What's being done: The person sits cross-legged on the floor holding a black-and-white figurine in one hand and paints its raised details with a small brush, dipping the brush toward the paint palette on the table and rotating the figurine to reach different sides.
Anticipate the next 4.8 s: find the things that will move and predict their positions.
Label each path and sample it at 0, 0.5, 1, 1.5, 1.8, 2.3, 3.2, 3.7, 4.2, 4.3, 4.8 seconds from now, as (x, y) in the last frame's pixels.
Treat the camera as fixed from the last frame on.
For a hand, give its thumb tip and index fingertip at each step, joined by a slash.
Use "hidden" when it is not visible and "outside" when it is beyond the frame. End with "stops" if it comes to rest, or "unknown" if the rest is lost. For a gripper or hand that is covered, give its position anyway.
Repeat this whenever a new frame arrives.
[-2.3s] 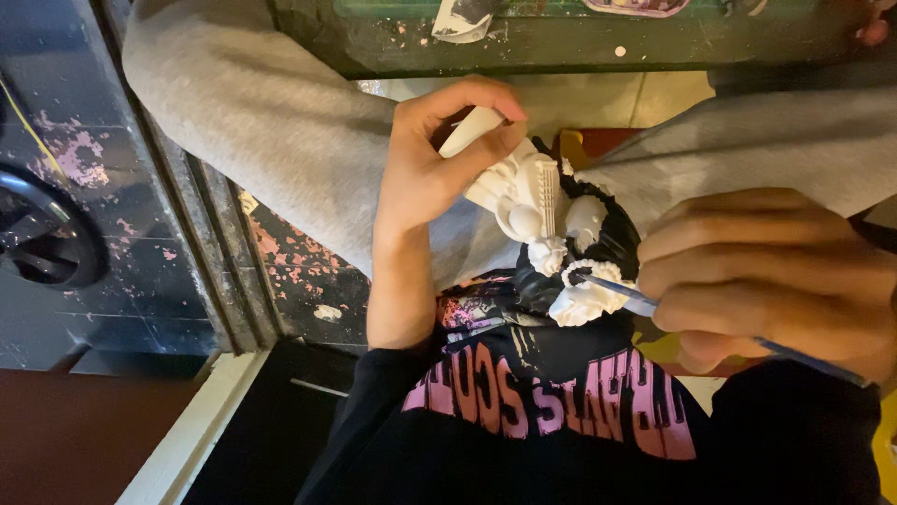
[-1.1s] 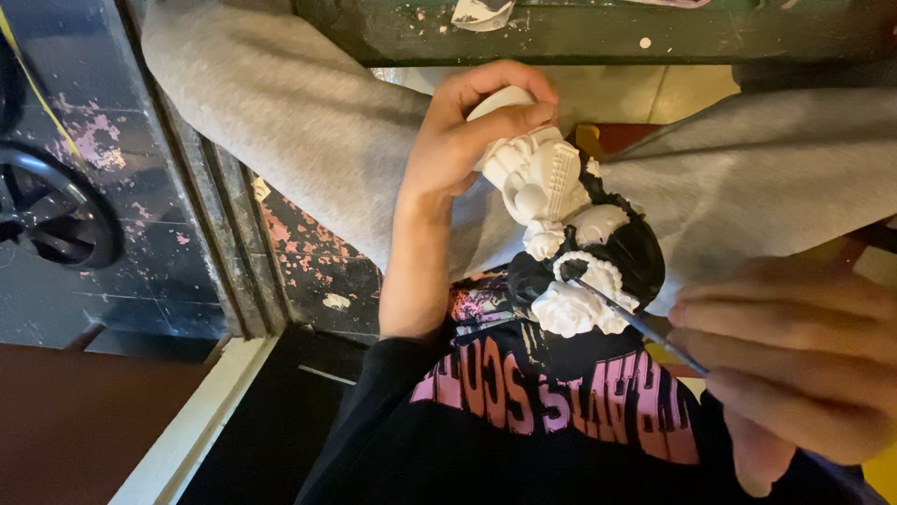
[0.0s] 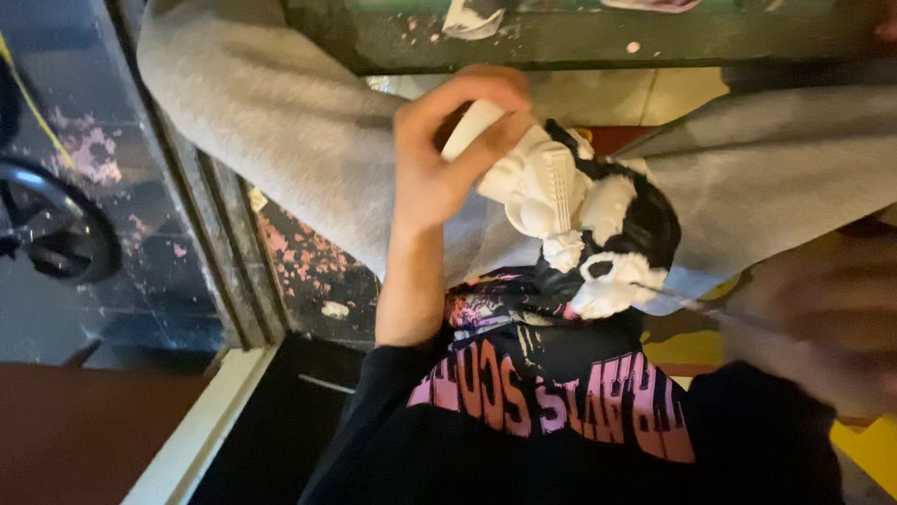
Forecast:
black-and-white girl figurine: (572, 213) (640, 199) (658, 201) (667, 227) (630, 197) (589, 115) (649, 38) (662, 118) (672, 182) (662, 196) (576, 199)
thin blue paintbrush: (757, 325) outside (890, 136) outside (890, 73) (837, 128) outside outside (890, 171) (878, 204) (869, 172)
left hand: (516, 128)/(514, 109) (512, 181)/(502, 151) (487, 190)/(513, 125) (570, 263)/(627, 231) (570, 278)/(600, 225) (620, 218)/(617, 132) (677, 165)/(666, 96) (487, 202)/(490, 5) (589, 254)/(584, 69) (581, 259)/(582, 79) (536, 231)/(536, 95)
right hand: (801, 390)/(784, 317) (870, 242)/(886, 185) outside outside (879, 89)/(848, 41) (724, 237)/(776, 181) (781, 147)/outside (812, 131)/(896, 15) (737, 239)/outside (707, 262)/outside (779, 220)/outside

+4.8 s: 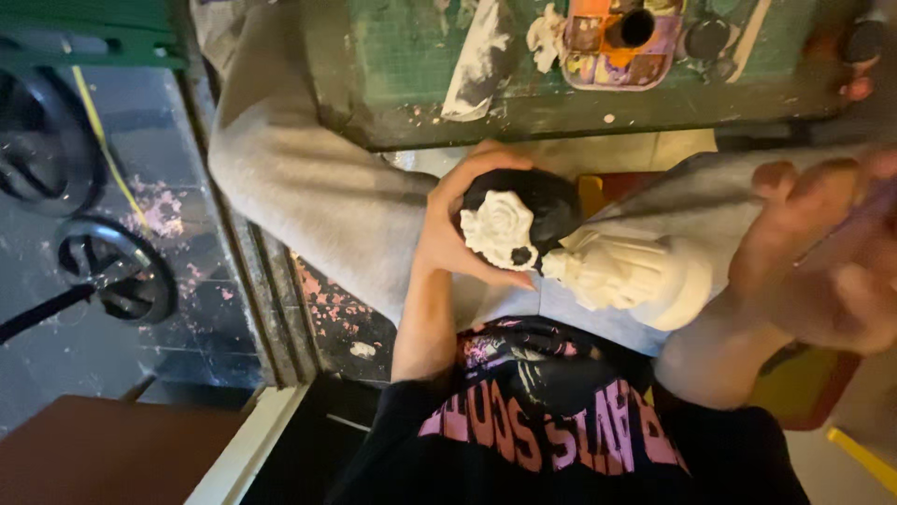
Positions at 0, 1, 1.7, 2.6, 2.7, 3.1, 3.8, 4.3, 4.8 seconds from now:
black-and-white girl figurine: (568, 250) (567, 219) (554, 216) (560, 217) (559, 216) (559, 216) (548, 218) stops
thin blue paintbrush: (849, 222) hidden (643, 276) (581, 257) (580, 257) (604, 271) (772, 171) (681, 127) (708, 126)
left hand: (534, 279)/(524, 161) (547, 255)/(543, 149) (551, 261)/(534, 155) (550, 265)/(534, 155) (550, 264)/(534, 153) (550, 262)/(534, 150) (524, 251)/(514, 156) stops

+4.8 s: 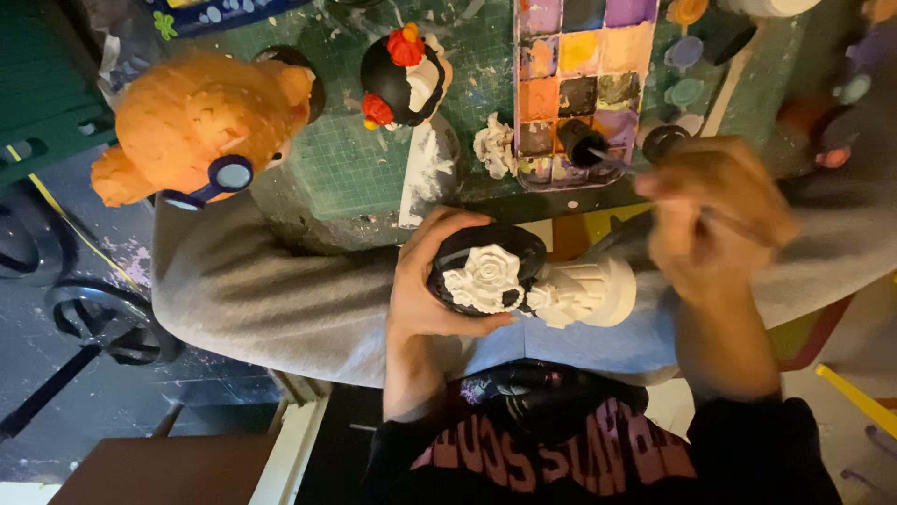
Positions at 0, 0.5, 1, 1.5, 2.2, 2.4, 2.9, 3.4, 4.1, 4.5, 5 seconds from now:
black-and-white girl figurine: (524, 281) (524, 287) (517, 286) (517, 285) (538, 293) (549, 314) (571, 368) (572, 384) (570, 393) stops
thin blue paintbrush: (681, 199) (748, 184) (684, 189) (687, 173) (777, 271) (704, 368) (718, 469) (712, 494) (718, 456) (713, 467) outside
left hand: (506, 314)/(483, 223) (499, 315)/(473, 222) (493, 314)/(463, 219) (496, 312)/(470, 221) (505, 320)/(489, 213) (521, 341)/(506, 237) (561, 390)/(532, 305) (561, 404)/(532, 318) (559, 411)/(531, 330) stops
right hand: (669, 175)/(658, 181) (878, 180)/(776, 200) (676, 166)/(663, 169) (683, 154)/(665, 165) (869, 285)/(803, 266) (791, 426)/(767, 374) (738, 502)/(721, 430) outside/(708, 454) (719, 473)/(714, 429) (711, 471)/(705, 438) outside/(686, 490)

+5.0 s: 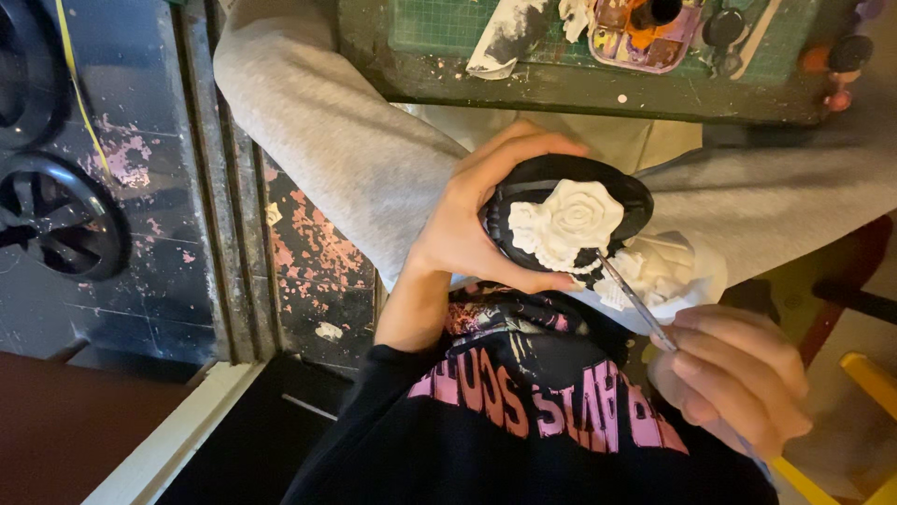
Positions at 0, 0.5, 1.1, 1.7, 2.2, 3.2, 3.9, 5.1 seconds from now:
black-and-white girl figurine: (594, 238) (596, 237) (595, 235) (596, 236) (589, 235) (591, 212) (588, 210) (587, 201)
thin blue paintbrush: (681, 359) (687, 373) (694, 377) (705, 377) (706, 363) (708, 361) (687, 348) (674, 348)
left hand: (572, 277)/(577, 150) (573, 275)/(575, 150) (570, 277)/(571, 156) (569, 277)/(573, 152) (564, 276)/(566, 162) (577, 260)/(566, 150) (579, 256)/(566, 146) (580, 249)/(559, 140)
right hand: (687, 402)/(689, 349) (687, 401)/(687, 358) (691, 400)/(689, 352) (696, 392)/(691, 351) (719, 401)/(700, 346) (731, 393)/(713, 347) (682, 328)/(685, 324) (670, 333)/(668, 314)

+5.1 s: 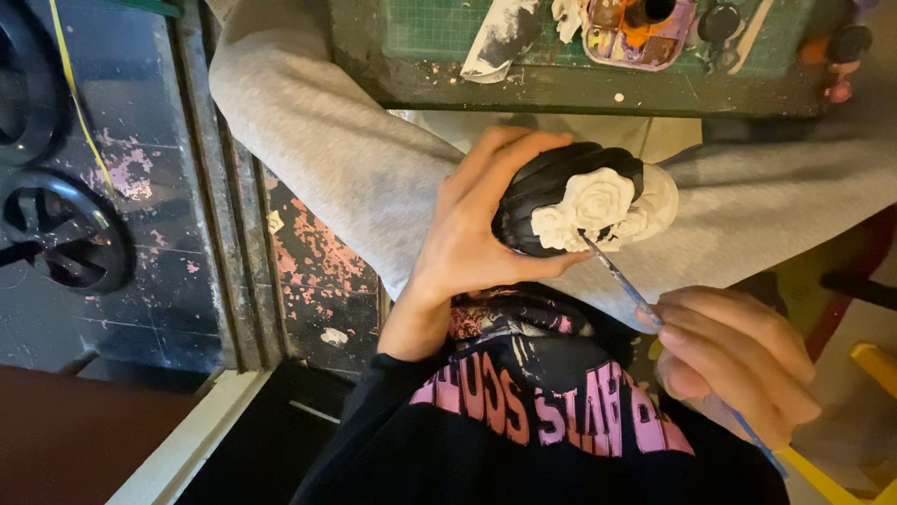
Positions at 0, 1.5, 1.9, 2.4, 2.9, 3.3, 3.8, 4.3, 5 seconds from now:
right hand: (674, 333)/(672, 313) (670, 336)/(673, 315) (665, 338)/(674, 313) (665, 338)/(675, 311) (680, 314)/(678, 303) (662, 320)/(671, 297) (666, 322)/(668, 301) (664, 324)/(672, 301) (660, 338)/(671, 306)

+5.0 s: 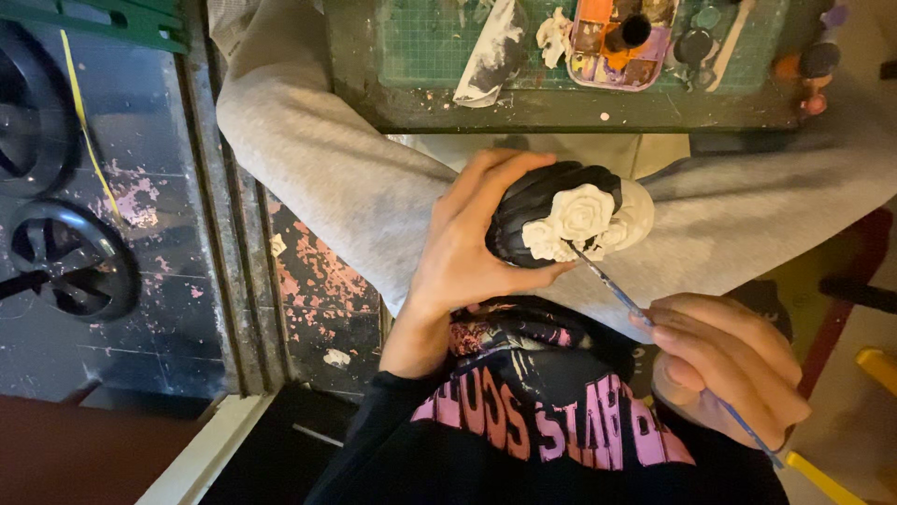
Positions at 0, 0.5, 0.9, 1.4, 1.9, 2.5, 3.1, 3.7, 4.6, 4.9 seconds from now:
black-and-white girl figurine: (569, 216) (567, 215) (568, 222) (568, 268) (560, 297) (563, 252) (559, 320) stops
thin blue paintbrush: (673, 348) (670, 348) (695, 361) (776, 310) (681, 209) (708, 177) (691, 265) (647, 269) (640, 254) (644, 246)
left hand: (565, 260)/(544, 156) (564, 258)/(544, 156) (562, 263)/(543, 159) (536, 279)/(582, 177) (539, 302)/(615, 235) (545, 246)/(609, 174) (533, 322)/(615, 276) stops
right hand: (655, 345)/(664, 314) (652, 334)/(659, 309) (711, 383)/(704, 337) (868, 343)/(819, 285) (656, 210)/(657, 222) (706, 134)/(682, 160) (676, 253)/(662, 270) (617, 257)/(623, 266) (615, 235)/(626, 253) (621, 226)/(625, 245)

